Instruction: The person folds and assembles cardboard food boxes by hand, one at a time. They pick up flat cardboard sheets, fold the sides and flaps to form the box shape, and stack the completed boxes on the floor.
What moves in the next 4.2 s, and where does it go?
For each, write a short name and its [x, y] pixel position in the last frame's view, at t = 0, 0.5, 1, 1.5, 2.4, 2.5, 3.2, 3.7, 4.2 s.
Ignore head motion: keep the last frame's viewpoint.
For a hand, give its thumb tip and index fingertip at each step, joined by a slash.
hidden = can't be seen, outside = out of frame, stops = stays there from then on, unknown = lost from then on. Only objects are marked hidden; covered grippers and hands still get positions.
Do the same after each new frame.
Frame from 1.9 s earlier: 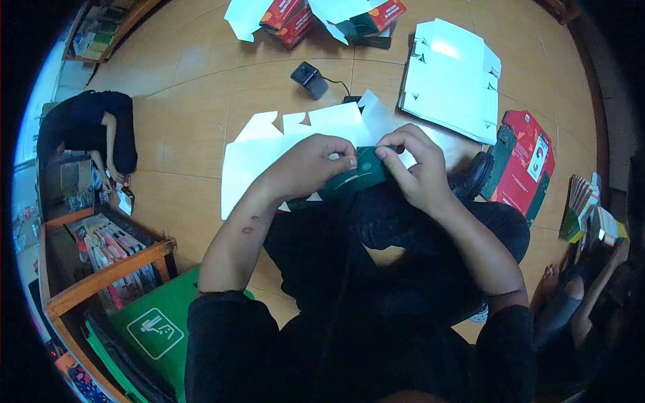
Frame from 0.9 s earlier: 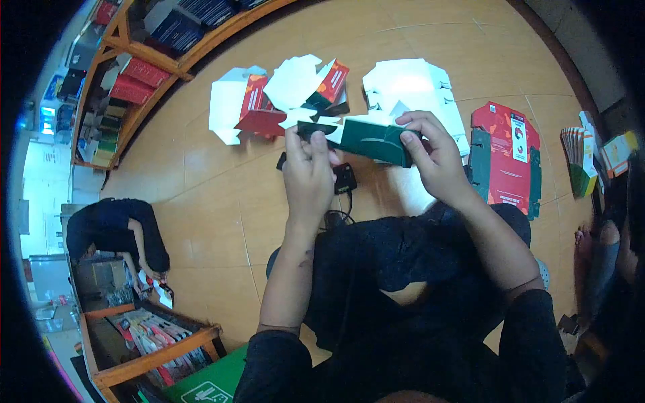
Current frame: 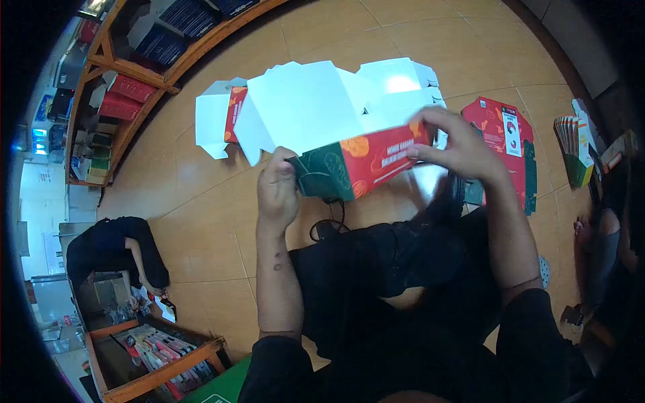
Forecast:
red and green cardboard food box: [338, 136] [382, 194] [380, 157] [392, 169] [376, 146] [357, 134] [366, 145] [353, 121] [374, 165]
left hand: [287, 159]/[303, 166] [375, 212]/[367, 173] [340, 173]/[337, 170] [376, 181]/[366, 172] [352, 167]/[343, 181] [333, 160]/[330, 174] [355, 174]/[348, 177] [384, 187]/[380, 179] [318, 162]/[313, 138]
right hand: [409, 150]/[414, 133] [383, 205]/[374, 190] [380, 167]/[386, 178] [383, 180]/[378, 179] [426, 137]/[426, 130] [434, 119]/[427, 109] [389, 144]/[394, 134] [397, 138]/[395, 130] [409, 123]/[399, 120]

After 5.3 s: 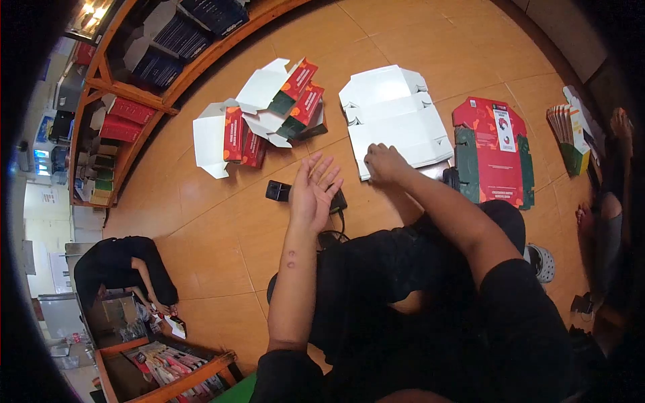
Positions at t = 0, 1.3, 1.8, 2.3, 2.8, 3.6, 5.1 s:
red and green cardboard food box: [394, 119] [343, 104] [317, 222] [317, 248] [322, 247] [337, 129] [353, 152]
left hand: [302, 159]/[320, 156] [342, 151]/[314, 125] [285, 249]/[273, 245] [310, 245]/[313, 257] [327, 252]/[322, 257] [309, 138]/[307, 137] [352, 179]/[349, 178]
right hand: [371, 179]/[372, 163] [372, 123]/[377, 122] [353, 195]/[356, 195] [352, 190]/[349, 198] [341, 240]/[339, 231] [399, 126]/[402, 129] [376, 169]/[382, 165]

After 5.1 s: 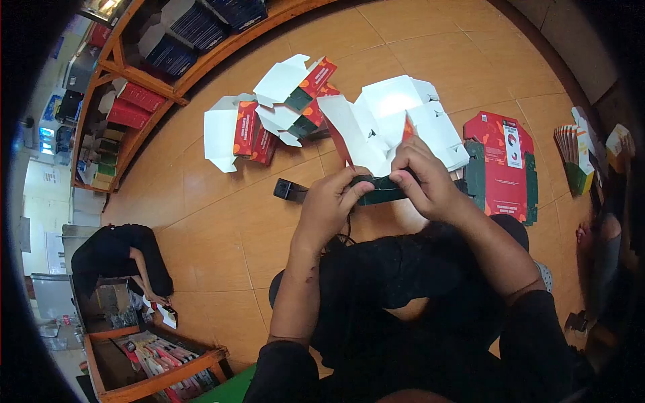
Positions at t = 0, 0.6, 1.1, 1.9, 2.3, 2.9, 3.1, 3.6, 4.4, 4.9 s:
red and green cardboard food box: [371, 156] [369, 160] [361, 153] [386, 181] [391, 185] [388, 186] [388, 171] [363, 147] [354, 146] [365, 150]
left hand: [367, 182]/[364, 181] [344, 173]/[324, 149] [332, 186]/[323, 173] [377, 185]/[364, 180] [391, 192]/[380, 182] [384, 184]/[370, 192] [372, 183]/[362, 200] [342, 172]/[338, 176] [366, 181]/[362, 181] [310, 160]/[297, 142]
right hand: [393, 175]/[400, 172] [406, 190]/[408, 179] [406, 205]/[396, 195] [396, 186]/[398, 184] [399, 185]/[399, 176] [409, 181]/[402, 165] [414, 164]/[409, 152] [403, 143]/[402, 123] [389, 172]/[384, 160] [418, 141]/[421, 131]

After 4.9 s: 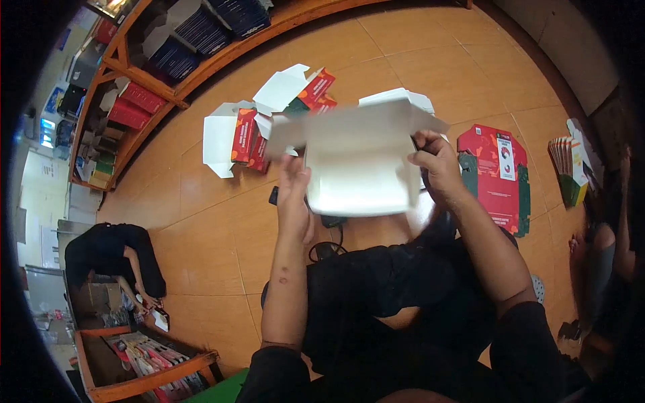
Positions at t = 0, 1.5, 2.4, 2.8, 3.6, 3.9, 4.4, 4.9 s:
red and green cardboard food box: [360, 161] [270, 102] [272, 95] stops
flat black device with cables: [331, 214] [331, 214] [331, 210] [277, 228] [223, 275] [232, 286] [250, 297] hidden
small black power block: [275, 196] [275, 196] [275, 196] [273, 203] [255, 237] [262, 233] [262, 240] [266, 273]
left hand: [305, 169]/[293, 151] [234, 184]/[234, 174] [340, 212]/[321, 200] [282, 236]/[287, 221] [228, 285]/[229, 263] [238, 297]/[237, 276] [256, 304]/[247, 286] [292, 316]/[285, 310]
right hand: [410, 154]/[413, 144] [385, 198]/[382, 178] [379, 173]/[382, 174] [379, 176]/[382, 176] [375, 183]/[377, 175] [363, 192]/[360, 174] [273, 244]/[267, 226] [288, 253]/[277, 232]

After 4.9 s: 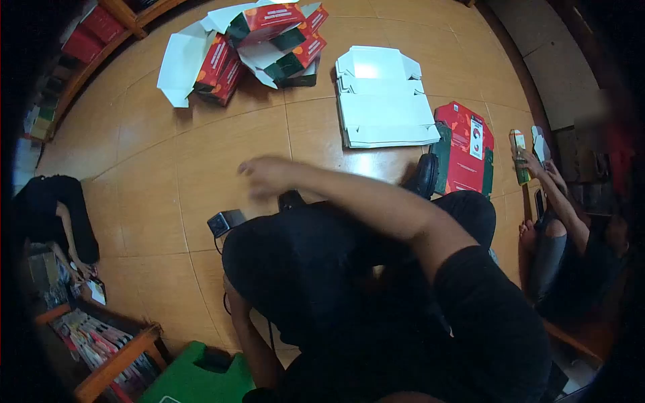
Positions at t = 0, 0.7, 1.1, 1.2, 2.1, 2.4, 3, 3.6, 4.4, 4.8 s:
red and green cardboard food box: [384, 100] [384, 100] [385, 99] [386, 99] [326, 168] [328, 179] [328, 107] [324, 121] [369, 147] [348, 159]
left hand: [248, 276]/[239, 270] [343, 101]/[344, 86] [329, 106]/[327, 100] [332, 106]/[330, 98] [333, 159]/[331, 171] [334, 164]/[333, 170] [315, 118]/[298, 92] [333, 124]/[317, 120] [320, 126]/[319, 119] [295, 127]/[294, 137]
right hand: [252, 198]/[239, 172] [361, 150]/[363, 136] [361, 148]/[359, 134] [365, 143]/[363, 135] [357, 135]/[357, 133] [350, 153]/[348, 147] [388, 114]/[383, 115] [373, 135]/[372, 134] [387, 159]/[384, 157] [388, 193]/[362, 177]

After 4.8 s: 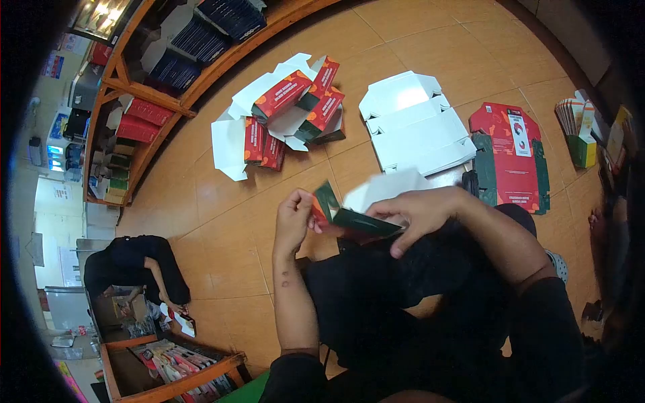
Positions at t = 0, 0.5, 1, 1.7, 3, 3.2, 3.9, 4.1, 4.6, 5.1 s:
red and green cardboard food box: [368, 210] [368, 214] [383, 211] [383, 209] [356, 173] [360, 168] [351, 158] [354, 151] [365, 160] [347, 180]
left hand: [314, 195]/[317, 201] [329, 199]/[330, 203] [380, 224]/[367, 213] [370, 217]/[363, 217] [343, 194]/[340, 198] [339, 188]/[338, 194] [364, 199]/[361, 194] [373, 206]/[366, 188] [332, 199]/[313, 164] [306, 181]/[315, 176]
right hand: [385, 242]/[367, 230] [377, 212]/[384, 218] [385, 225]/[391, 222] [389, 223]/[395, 218] [380, 158]/[378, 147] [386, 148]/[384, 142] [374, 170]/[371, 160] [389, 154]/[381, 149] [409, 143]/[407, 135] [381, 164]/[374, 160]

